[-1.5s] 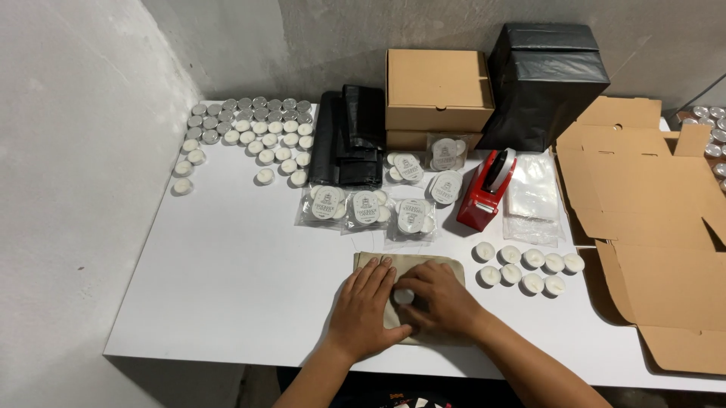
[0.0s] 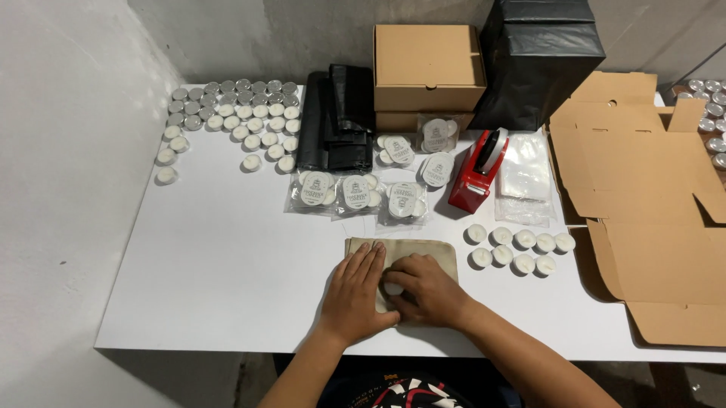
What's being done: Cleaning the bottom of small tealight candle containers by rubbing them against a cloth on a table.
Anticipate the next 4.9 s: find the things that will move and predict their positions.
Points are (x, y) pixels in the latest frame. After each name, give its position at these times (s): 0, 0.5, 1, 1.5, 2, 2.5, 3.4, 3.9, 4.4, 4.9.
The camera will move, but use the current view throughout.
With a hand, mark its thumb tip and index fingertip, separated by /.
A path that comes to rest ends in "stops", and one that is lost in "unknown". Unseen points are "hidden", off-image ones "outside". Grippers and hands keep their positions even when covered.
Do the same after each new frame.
white tealight candle: (392, 287) (414, 252) (399, 283) (406, 264) (400, 281) (400, 272) stops
right hand: (393, 295)/(383, 283) (414, 263)/(407, 244) (399, 295)/(389, 275) (404, 272)/(399, 253) (396, 293)/(397, 271) (398, 282)/(398, 261) (401, 267)/(399, 253) stops

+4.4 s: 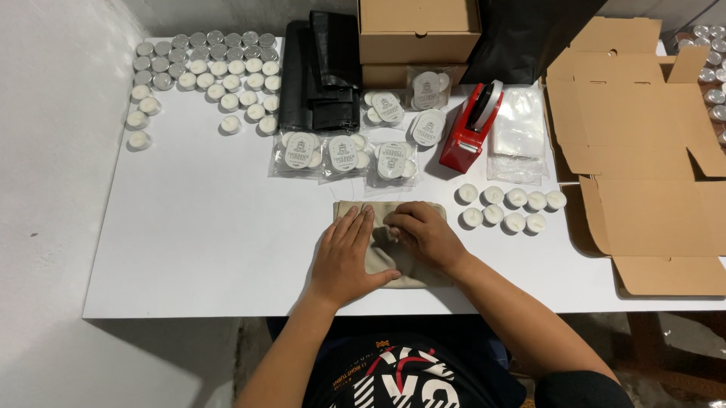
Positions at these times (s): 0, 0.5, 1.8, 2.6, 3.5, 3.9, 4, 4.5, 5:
white tealight candle: (394, 233) (393, 234) (389, 244) (398, 257) (554, 227) stops
left hand: (399, 274)/(371, 211) (401, 275)/(371, 212) (397, 275)/(372, 213) (392, 275)/(371, 212) (402, 278)/(371, 216) (402, 277)/(371, 216) (401, 277)/(372, 215) (396, 275)/(374, 215) (323, 206)/(326, 190)
right hand: (394, 228)/(389, 220) (394, 227)/(390, 220) (381, 255)/(387, 235) (397, 268)/(391, 246) (549, 239)/(557, 228) (547, 243)/(552, 218) (546, 241)/(549, 218) (407, 272)/(408, 239) (380, 293)/(387, 240)

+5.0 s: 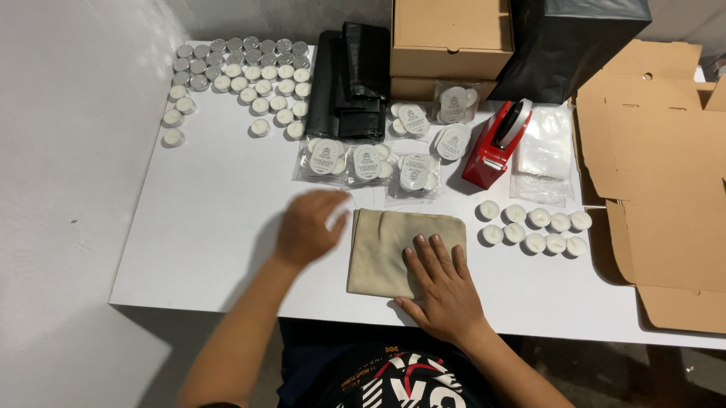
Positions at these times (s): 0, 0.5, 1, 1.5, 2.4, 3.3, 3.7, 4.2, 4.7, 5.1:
white tealight candle: (260, 128) (260, 128) (260, 128) (260, 128) (260, 128) (252, 203) (259, 226) (281, 239) (285, 245) (297, 246)
white tealight candle: (295, 130) (295, 130) (295, 130) (295, 130) (295, 130) (285, 208) (294, 221) (317, 232) (328, 235) (328, 235)
white tealight candle: (284, 117) (284, 117) (284, 117) (284, 117) (284, 117) (271, 197) (277, 215) (297, 227) (308, 236) (308, 236)
white tealight candle: (301, 109) (301, 109) (301, 109) (301, 109) (301, 109) (294, 191) (302, 205) (311, 212) (323, 216) (323, 216)
white tealight candle: (278, 103) (278, 103) (278, 103) (278, 103) (278, 103) (267, 180) (274, 196) (293, 209) (302, 217) (302, 217)
white tealight candle: (260, 105) (260, 105) (260, 105) (262, 118) (264, 140) (286, 174) (292, 188) (308, 194) (319, 198) (319, 198)
left hand: (345, 211)/(349, 196) (300, 132)/(301, 106) (287, 176)/(288, 149) (302, 135)/(272, 106) (233, 121)/(267, 125) (249, 148)/(293, 158) (250, 181)/(291, 171) (278, 198)/(302, 182) (307, 239)/(288, 211) (312, 251)/(300, 232)

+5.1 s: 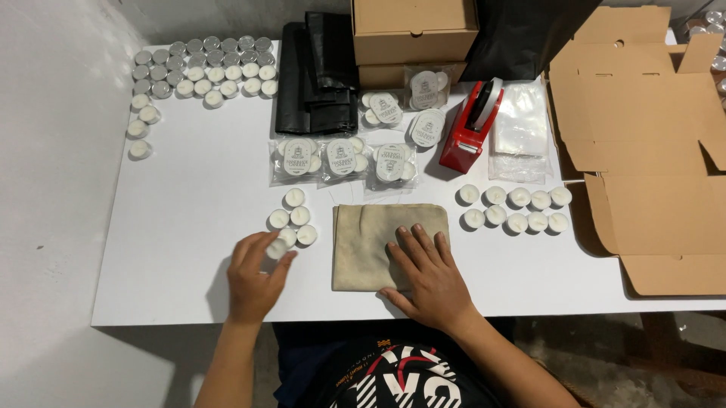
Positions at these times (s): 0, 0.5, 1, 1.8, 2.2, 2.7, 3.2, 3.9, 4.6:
white tealight candle: (276, 248) (373, 255) (384, 239) (382, 250) (431, 211) hidden hidden (384, 243) (380, 256)
left hand: (292, 252)/(277, 234) (380, 279)/(362, 232) (381, 294)/(369, 282) (386, 304)/(367, 284) (384, 304)/(367, 284) (385, 303)/(367, 283) (384, 303)/(367, 283) (383, 278)/(363, 231) (380, 284)/(361, 229)
right hand: (379, 291)/(389, 245) (395, 268)/(391, 231) (382, 251)/(380, 231) (385, 262)/(376, 242) (432, 219)/(431, 203) (426, 219)/(431, 213) (443, 206)/(452, 208) (387, 252)/(380, 231) (379, 264)/(374, 247)

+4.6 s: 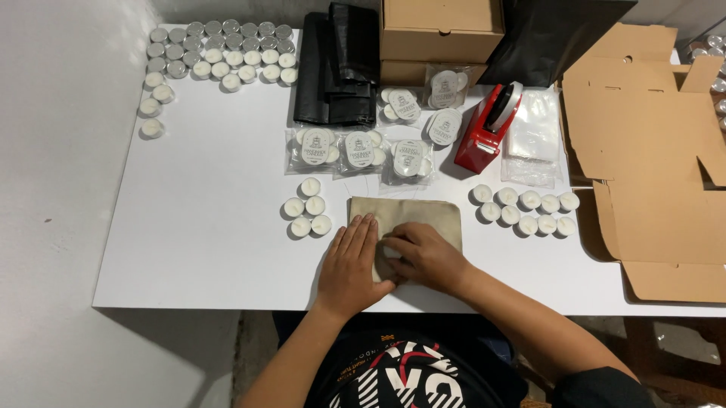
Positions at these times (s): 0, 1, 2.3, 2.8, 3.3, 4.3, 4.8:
white tealight candle: (391, 250) (391, 256) hidden (416, 210) (392, 252) (396, 255) (424, 210)
right hand: (389, 258)/(385, 241) (387, 264)/(380, 245) (390, 260)/(378, 247) (415, 218)/(410, 199) (391, 259)/(382, 243) (396, 262)/(386, 247) (423, 218)/(417, 200)

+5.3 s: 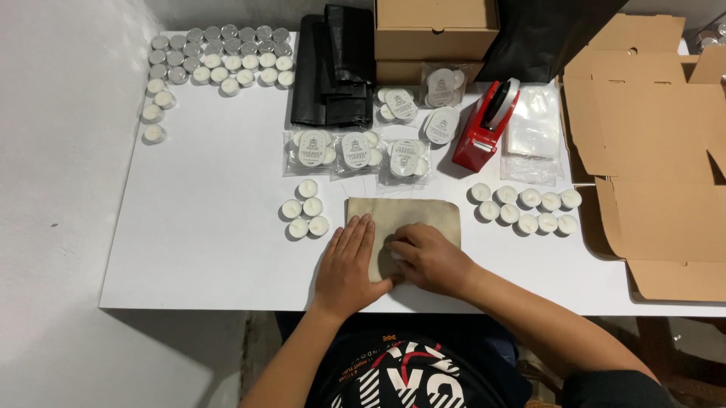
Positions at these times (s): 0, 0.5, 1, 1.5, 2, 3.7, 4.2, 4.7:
white tealight candle: (396, 254) (424, 209) (400, 233) (399, 230) (401, 238) (397, 249) stops
right hand: (399, 262)/(388, 248) (422, 218)/(415, 201) (400, 243)/(401, 221) (396, 243)/(398, 219) (402, 234)/(398, 225) (390, 259)/(398, 241) stops

